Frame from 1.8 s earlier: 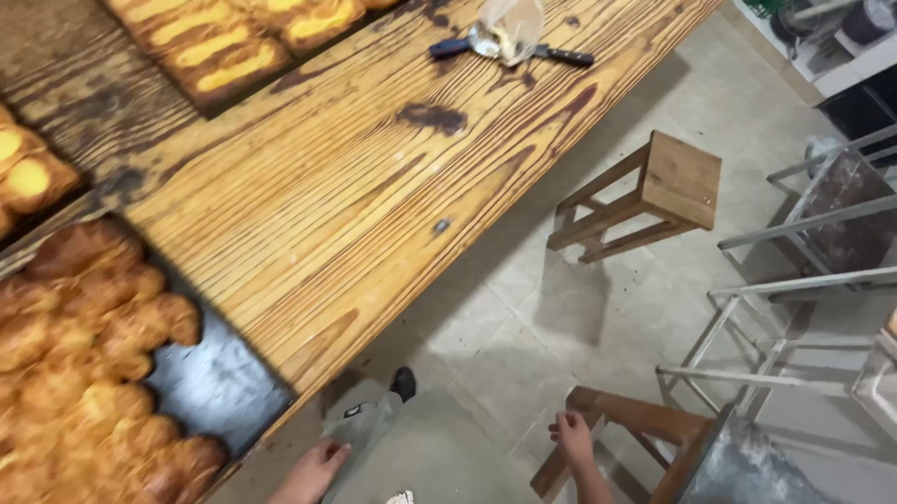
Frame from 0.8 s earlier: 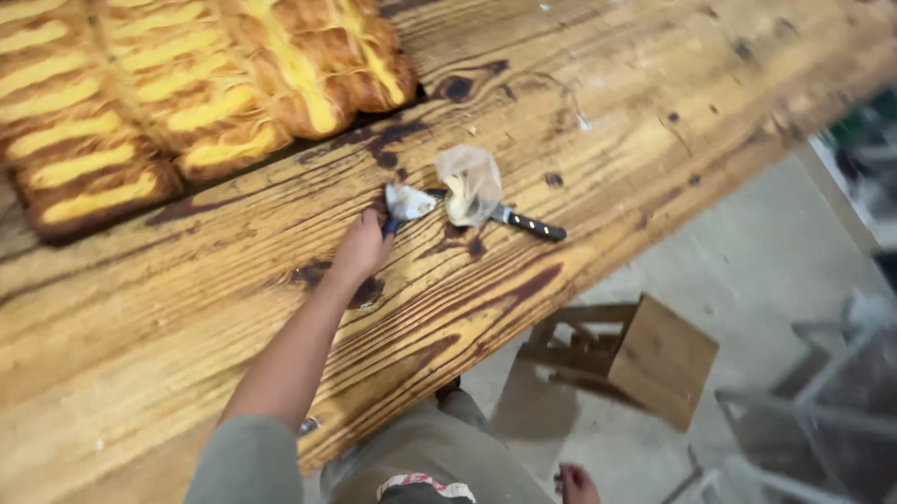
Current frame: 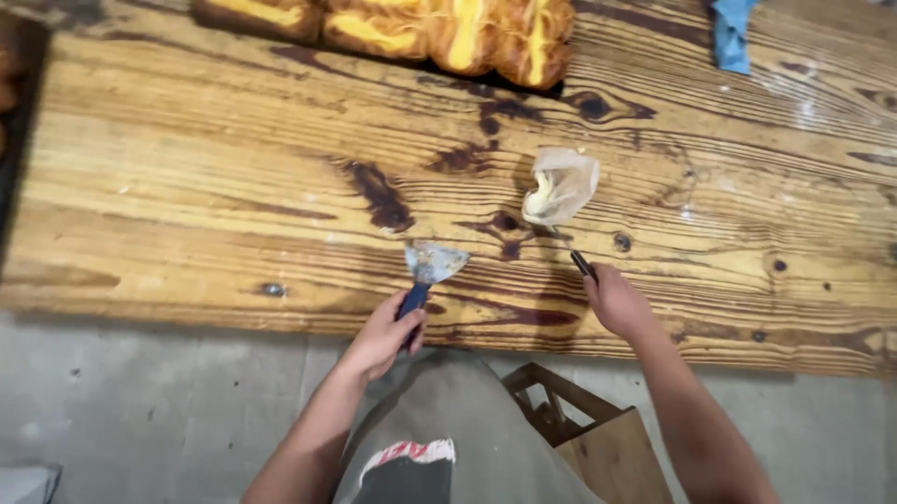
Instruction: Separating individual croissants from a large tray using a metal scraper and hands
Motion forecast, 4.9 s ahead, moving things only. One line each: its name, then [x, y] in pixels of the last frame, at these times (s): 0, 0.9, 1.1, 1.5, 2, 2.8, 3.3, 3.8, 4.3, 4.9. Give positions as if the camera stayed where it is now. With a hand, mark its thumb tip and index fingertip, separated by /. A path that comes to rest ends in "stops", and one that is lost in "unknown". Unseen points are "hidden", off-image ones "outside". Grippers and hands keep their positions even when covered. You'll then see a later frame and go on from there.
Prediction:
metal scraper with blue handle: [423, 281] [440, 285] [435, 287] [428, 297] [424, 300] [400, 282] [420, 293] [412, 294] [382, 312] [278, 284]
black-handled knife: [572, 252] [510, 265] [475, 294] [473, 296] [466, 277] [475, 285] [471, 275] [467, 255] [446, 238] [446, 238]
left hand: [423, 314]/[428, 299] [435, 328]/[441, 305] [434, 323]/[438, 304] [422, 331]/[425, 313] [418, 336]/[425, 321] [408, 323]/[390, 305] [416, 334]/[411, 311] [411, 333]/[403, 310] [354, 356]/[354, 324] outside
right hand: [579, 281]/[590, 281] [518, 318]/[527, 313] [494, 342]/[504, 327] [493, 332]/[497, 315] [493, 325]/[501, 313] [498, 339]/[508, 319] [494, 327]/[499, 307] [484, 293]/[500, 278] [381, 342]/[378, 322] [271, 303]/[284, 279]

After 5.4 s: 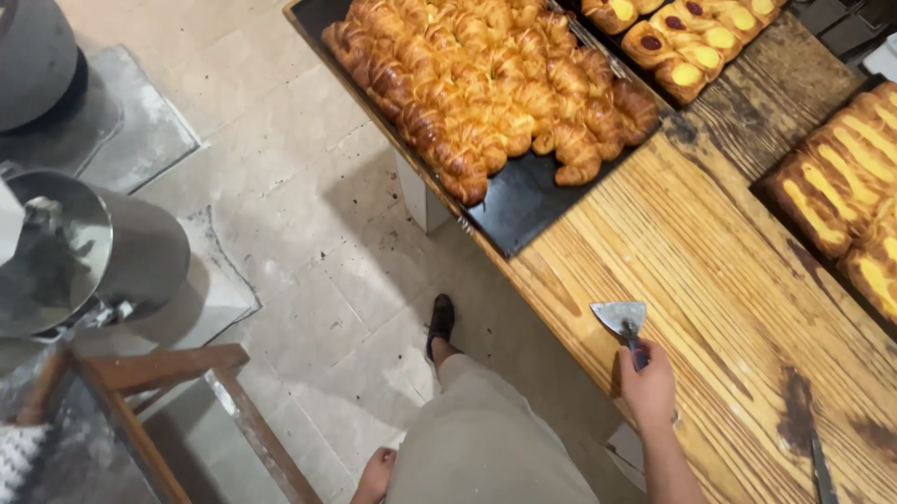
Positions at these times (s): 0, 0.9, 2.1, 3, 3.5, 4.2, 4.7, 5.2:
metal scraper with blue handle: [628, 332] [556, 348] [506, 212] [478, 200] [483, 202] [487, 195] [479, 192] [472, 192]
left hand: [395, 449]/[399, 453] [348, 257]/[343, 267] [307, 185]/[305, 196] [312, 182]/[317, 192] [413, 144]/[433, 124] [432, 139]/[451, 121] [428, 166]/[448, 131] [431, 165]/[447, 133]
right hand: [624, 349]/[639, 342] [538, 346]/[537, 367] [499, 220]/[509, 229] [464, 195]/[478, 203] [469, 205]/[481, 203] [472, 196]/[483, 196] [480, 203]/[489, 201] [466, 200]/[478, 197]

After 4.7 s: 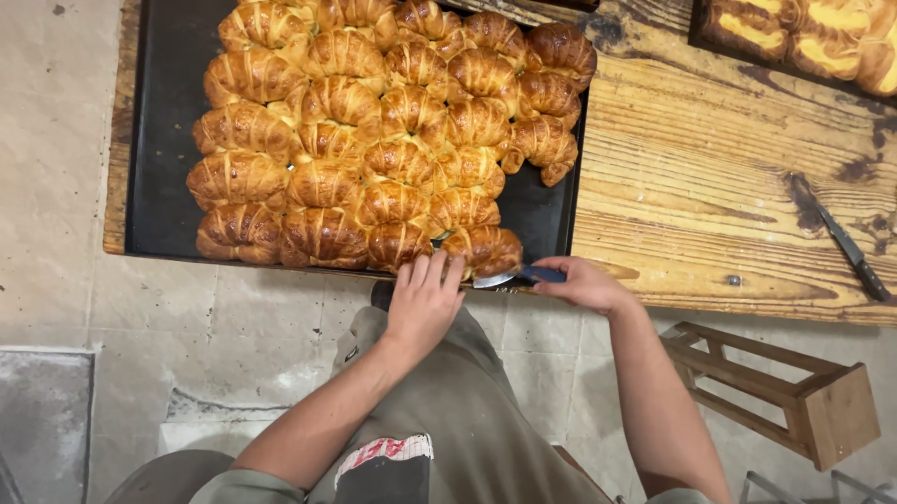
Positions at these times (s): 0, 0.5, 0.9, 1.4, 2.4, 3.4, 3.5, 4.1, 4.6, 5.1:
metal scraper with blue handle: [521, 274] [515, 279] [542, 281] [571, 226] [536, 256] [613, 291] [617, 296] [603, 257] [597, 263] [617, 246]
golden-brown croissant: [484, 251] [483, 252] [503, 252] [500, 251] [481, 261] [537, 228] [538, 234] [540, 230] [543, 220] [534, 202]
left hand: [460, 293]/[459, 257] [459, 289]/[446, 248] [503, 315]/[482, 270] [500, 302]/[468, 254] [472, 288]/[502, 253] [575, 255]/[588, 248] [561, 267]/[585, 257] [522, 248]/[526, 220] [510, 244]/[524, 204] [493, 220]/[480, 184]
right hand: [538, 291]/[533, 272] [521, 296]/[519, 275] [558, 303]/[552, 282] [563, 262]/[575, 239] [537, 286]/[547, 266] [602, 319]/[609, 310] [604, 323]/[611, 314] [594, 285]/[610, 266] [599, 290]/[608, 270] [614, 274]/[627, 256]

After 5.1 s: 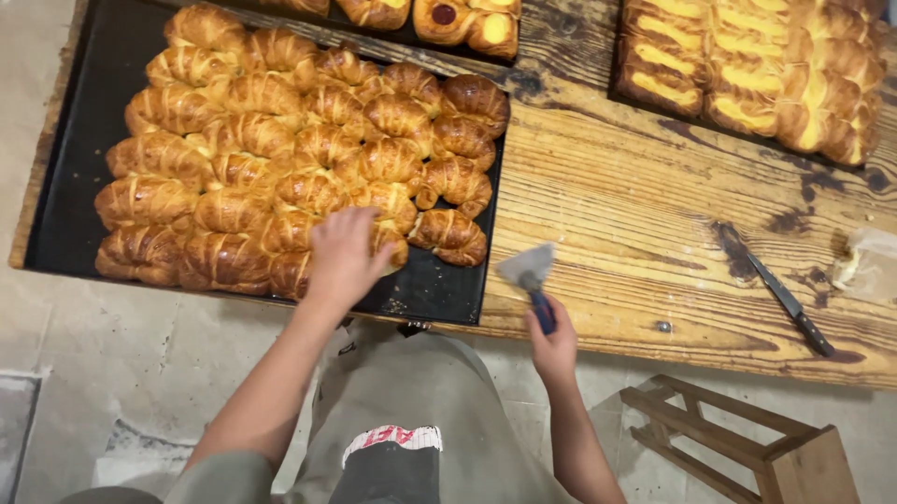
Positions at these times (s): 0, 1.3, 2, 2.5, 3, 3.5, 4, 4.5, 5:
metal scraper with blue handle: [533, 284] [473, 356] [472, 361] [419, 373] [354, 410] [223, 443] [89, 354] [44, 315] [35, 296]
left hand: [392, 250]/[379, 214] [99, 236]/[92, 237] [106, 220]/[98, 237] [82, 223]/[74, 224] [105, 287]/[75, 255] [109, 281]/[103, 272] [70, 274]/[64, 244] [102, 275]/[100, 216] [98, 268]/[100, 202]
right hand: [528, 312]/[543, 295] [459, 379]/[470, 376] [457, 383]/[470, 376] [409, 402]/[419, 390] [348, 442]/[356, 427] [216, 478]/[224, 459] [78, 387]/[97, 373] [18, 347]/[47, 346] [10, 313]/[42, 332]

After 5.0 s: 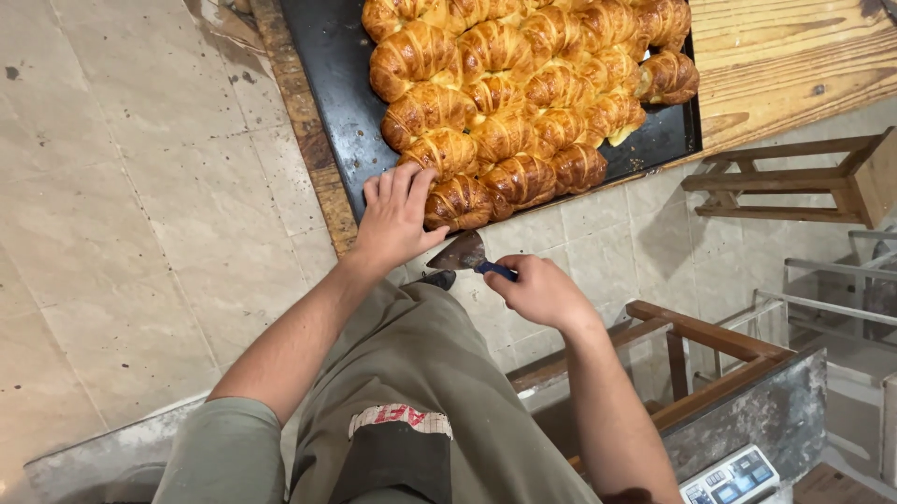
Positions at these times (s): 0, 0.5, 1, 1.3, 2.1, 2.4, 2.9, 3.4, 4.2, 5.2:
metal scraper with blue handle: [475, 262] [458, 249] [463, 251] [469, 249] [465, 237] [468, 240] [471, 242] [461, 246] [460, 250] [547, 306]
dark brown croissant: [455, 204] [455, 204] [455, 204] [455, 204] [455, 204] [455, 204] [461, 203] [460, 200] [463, 200] [532, 262]
left hand: [439, 233]/[433, 172] [442, 229]/[438, 166] [444, 227]/[440, 163] [441, 232]/[435, 183] [432, 231]/[418, 199] [442, 229]/[413, 201] [459, 234]/[432, 201] [466, 231]/[441, 180] [459, 230]/[479, 192] [533, 295]/[569, 243]
right hand: [487, 277]/[489, 286] [476, 254]/[475, 268] [456, 270]/[462, 269] [461, 269]/[463, 267] [454, 249]/[460, 245] [461, 253]/[460, 246] [463, 253]/[463, 242] [446, 257]/[447, 248] [447, 259]/[455, 246] [533, 321]/[535, 295]

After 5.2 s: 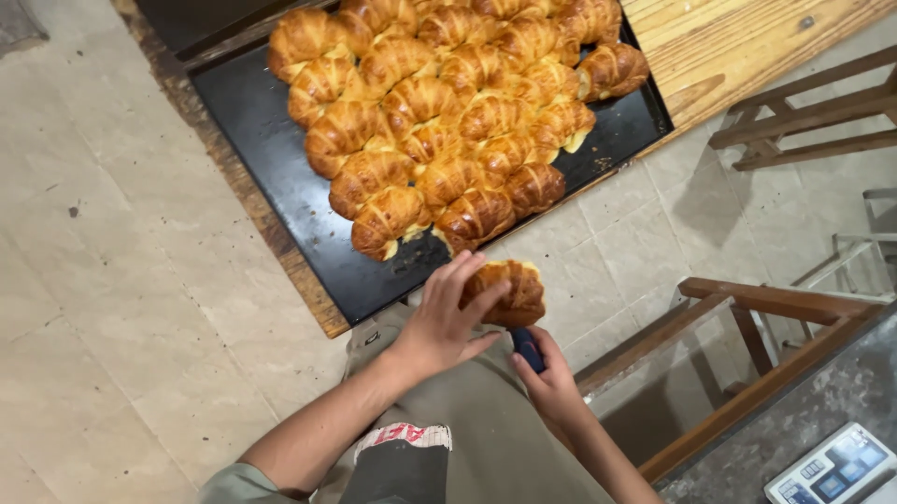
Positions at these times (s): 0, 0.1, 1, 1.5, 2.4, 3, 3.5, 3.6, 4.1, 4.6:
metal scraper with blue handle: [523, 337] [540, 326] [717, 127] [714, 109] [683, 75] stops
dark brown croissant: [505, 293] [521, 278] [610, 128] [633, 115] stops
left hand: [499, 333]/[506, 282] [520, 316]/[522, 259] [628, 152]/[620, 106] [665, 131]/[633, 109] [556, 241]/[546, 229] [395, 268]/[380, 260] [400, 263]/[359, 220] [396, 254]/[362, 214] [405, 254]/[363, 217] [301, 283]/[290, 273]
right hand: [515, 354]/[518, 324] [533, 342]/[538, 311] [724, 155]/[721, 139] [718, 138]/[719, 120] [682, 102]/[693, 87] [694, 122]/[719, 100] [659, 184]/[677, 168] [657, 194]/[675, 177] [637, 243]/[645, 232] [587, 285]/[589, 302]

